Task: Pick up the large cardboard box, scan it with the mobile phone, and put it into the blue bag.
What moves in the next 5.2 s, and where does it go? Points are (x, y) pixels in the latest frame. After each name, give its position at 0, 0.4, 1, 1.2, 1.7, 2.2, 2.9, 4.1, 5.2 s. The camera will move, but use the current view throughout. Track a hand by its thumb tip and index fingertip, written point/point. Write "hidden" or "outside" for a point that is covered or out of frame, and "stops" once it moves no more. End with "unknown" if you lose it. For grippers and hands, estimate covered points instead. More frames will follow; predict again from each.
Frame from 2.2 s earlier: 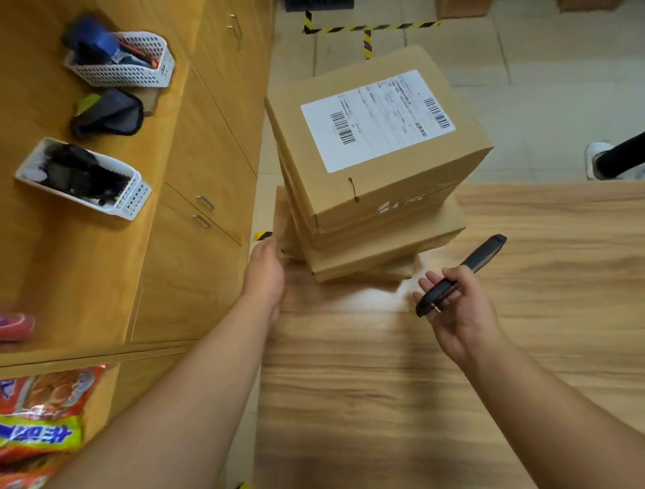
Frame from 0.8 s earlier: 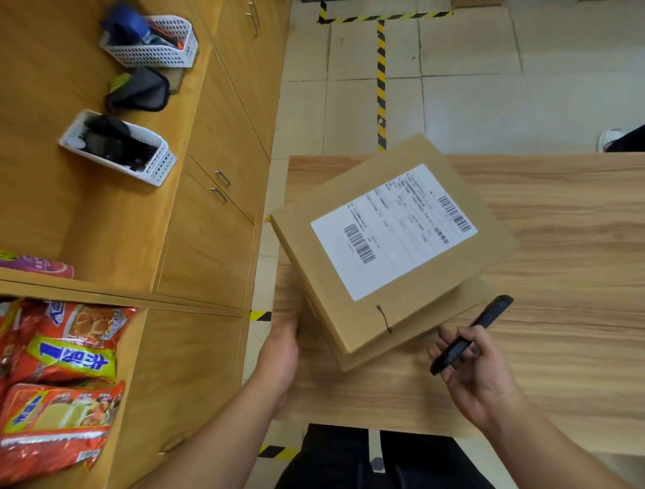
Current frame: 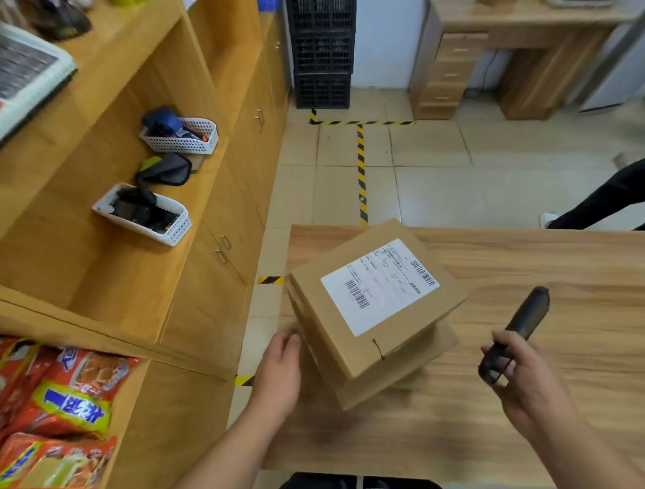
black mobile phone: (515, 335) (523, 275) (448, 258) (427, 255) (405, 250) (424, 239) (446, 240) (403, 384) hidden
cardboard box with large label and black mark: (377, 296) (377, 296) (377, 296) (377, 296) (377, 296) (377, 296) (378, 294) (299, 403) outside
left hand: (293, 335)/(303, 336) (283, 310)/(294, 306) (284, 291)/(294, 289) (285, 290)/(297, 288) (282, 291)/(292, 289) (284, 290)/(297, 289) (286, 291)/(300, 287) outside unknown
right hand: (487, 333)/(492, 333) (492, 305)/(532, 249) (495, 260)/(431, 212) (474, 240)/(414, 204) (448, 235)/(385, 197) (445, 272)/(436, 219) (440, 259)/(425, 253) (417, 433)/(372, 398) unknown

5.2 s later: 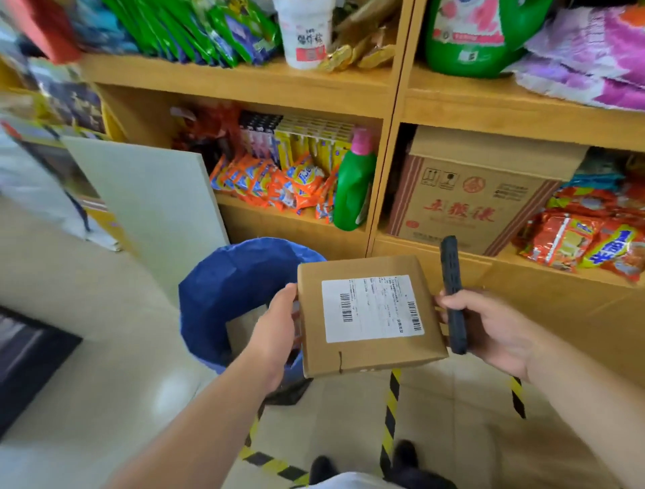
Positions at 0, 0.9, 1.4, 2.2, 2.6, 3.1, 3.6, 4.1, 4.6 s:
black mobile phone: (453, 293) (326, 257) (326, 264) (304, 269) (326, 268) (488, 358) outside outside outside
cardboard box with large label and black mark: (371, 314) (285, 321) (305, 313) (305, 313) (305, 313) hidden hidden hidden hidden
left hand: (292, 290)/(314, 298) (217, 251)/(234, 257) (232, 223)/(237, 230) (231, 218)/(243, 221) (274, 220)/(286, 224) (436, 268)/(450, 280) outside outside outside
right hand: (438, 301)/(433, 297) (315, 261)/(315, 259) (315, 265)/(318, 265) (285, 272)/(295, 273) (300, 267)/(324, 268) (457, 358)/(503, 352) outside outside outside

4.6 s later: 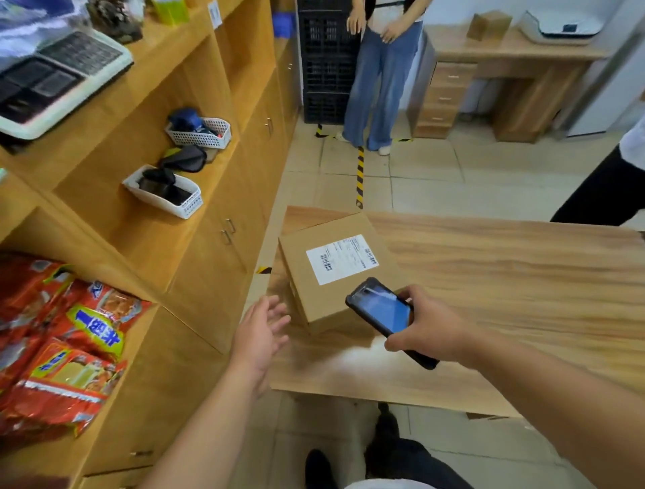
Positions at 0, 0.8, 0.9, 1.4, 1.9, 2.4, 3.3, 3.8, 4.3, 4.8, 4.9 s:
black mobile phone: (390, 319) (374, 228) (366, 226) (350, 227) (362, 229) (392, 229) (395, 232) (392, 232) (378, 253) (305, 370) (284, 413)
square cardboard box with central label: (338, 268) (338, 268) (338, 268) (338, 268) (338, 268) (338, 268) (340, 274) (331, 274) (315, 314) (257, 457) outside
left hand: (263, 299)/(280, 299) (269, 264)/(281, 265) (267, 260)/(280, 260) (265, 247)/(276, 248) (270, 252)/(281, 254) (277, 260)/(282, 263) (272, 259)/(289, 263) (251, 257)/(271, 261) (223, 341)/(247, 333) outside outside
right hand: (388, 345)/(395, 303) (399, 228)/(376, 209) (387, 223)/(365, 206) (364, 217)/(345, 207) (384, 229)/(367, 213) (392, 243)/(397, 226) (390, 239)/(386, 242) (385, 241)/(382, 241) (373, 268)/(365, 265) (308, 395)/(297, 399) (291, 446)/(279, 442)

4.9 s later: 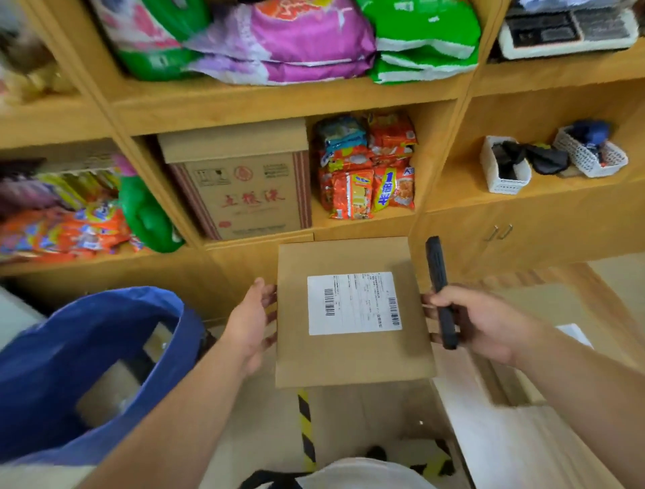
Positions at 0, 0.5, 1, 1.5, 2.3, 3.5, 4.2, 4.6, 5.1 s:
black mobile phone: (441, 291) (222, 336) (91, 319) (61, 275) (50, 281) (182, 277) (412, 328) (502, 354) (582, 398)
square cardboard box with central label: (353, 311) (204, 368) (110, 376) (81, 355) (86, 363) (86, 363) hidden hidden hidden
left hand: (261, 282)/(279, 287) (41, 401)/(77, 395) outside outside outside (101, 258)/(127, 264) (325, 248)/(336, 257) (422, 238)/(427, 251) (497, 261)/(497, 275)
right hand: (427, 302)/(417, 301) (212, 356)/(212, 348) (87, 335)/(79, 331) (51, 288)/(51, 287) (37, 296)/(46, 292) (157, 288)/(180, 272) (386, 328)/(424, 320) (472, 347)/(513, 355) (549, 385)/(588, 403)

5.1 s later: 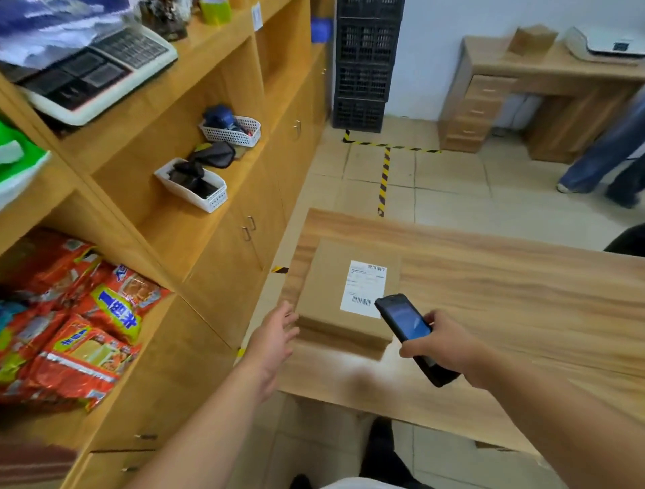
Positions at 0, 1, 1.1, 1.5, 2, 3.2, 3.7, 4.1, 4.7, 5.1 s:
black mobile phone: (415, 336) (385, 266) (379, 267) (377, 270) (382, 270) (409, 280) (406, 277) (397, 251) (368, 264) (300, 343)
flat cardboard box with off-center label: (349, 290) (349, 290) (349, 290) (349, 290) (349, 290) (351, 299) (351, 301) (339, 287) (295, 319) (237, 407)
left hand: (283, 305)/(293, 306) (295, 270)/(299, 274) (292, 270)/(298, 274) (290, 263)/(297, 266) (295, 262)/(300, 267) (303, 260)/(314, 271) (296, 260)/(310, 272) (270, 259)/(288, 269) (211, 359)/(232, 354) outside
right hand: (401, 355)/(418, 331) (404, 252)/(381, 238) (396, 249)/(376, 240) (388, 248)/(375, 244) (401, 252)/(383, 241) (397, 282)/(401, 288) (394, 278)/(396, 283) (386, 255)/(386, 262) (361, 280)/(355, 275) (297, 368)/(286, 366)

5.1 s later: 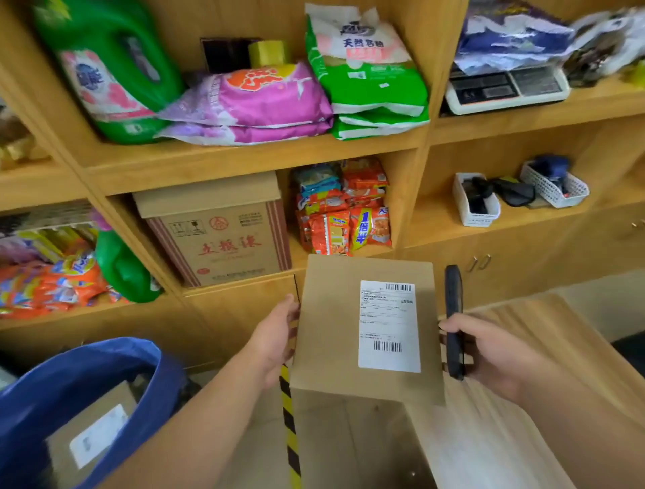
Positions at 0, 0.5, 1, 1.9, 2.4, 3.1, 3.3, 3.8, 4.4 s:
black mobile phone: (455, 320) (228, 330) (32, 365) outside outside outside (29, 393) outside outside
flat cardboard box with off-center label: (369, 327) (209, 350) (68, 403) (43, 403) (63, 427) (63, 427) (63, 427) (63, 427) hidden
left hand: (291, 298)/(304, 306) (48, 374)/(93, 372) outside outside outside outside outside (108, 386)/(140, 386) outside
right hand: (438, 327)/(430, 323) (216, 346)/(216, 341) (19, 383)/(21, 375) outside outside outside outside/(31, 392) outside/(192, 488) outside

